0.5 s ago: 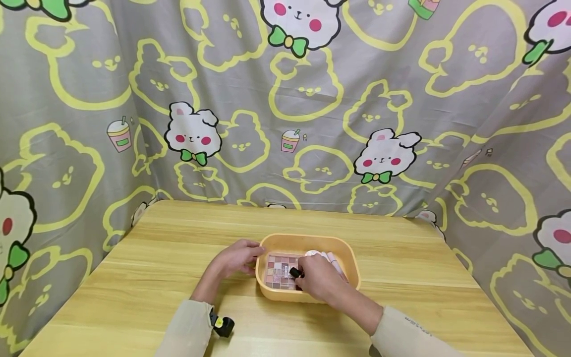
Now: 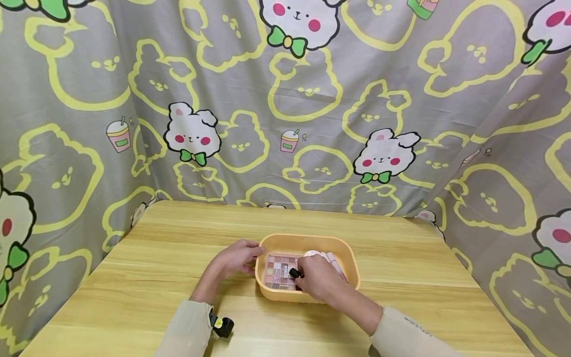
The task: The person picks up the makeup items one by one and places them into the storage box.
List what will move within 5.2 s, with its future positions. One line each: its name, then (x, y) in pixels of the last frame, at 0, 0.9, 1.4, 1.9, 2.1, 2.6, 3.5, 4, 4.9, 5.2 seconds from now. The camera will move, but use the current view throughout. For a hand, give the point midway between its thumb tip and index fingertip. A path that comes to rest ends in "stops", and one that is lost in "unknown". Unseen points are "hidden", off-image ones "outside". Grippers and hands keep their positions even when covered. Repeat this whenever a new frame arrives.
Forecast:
right hand: (300, 282) (299, 282) (301, 278) (303, 274) (303, 273) (314, 262) (344, 240) (353, 245) (350, 251) (350, 251)

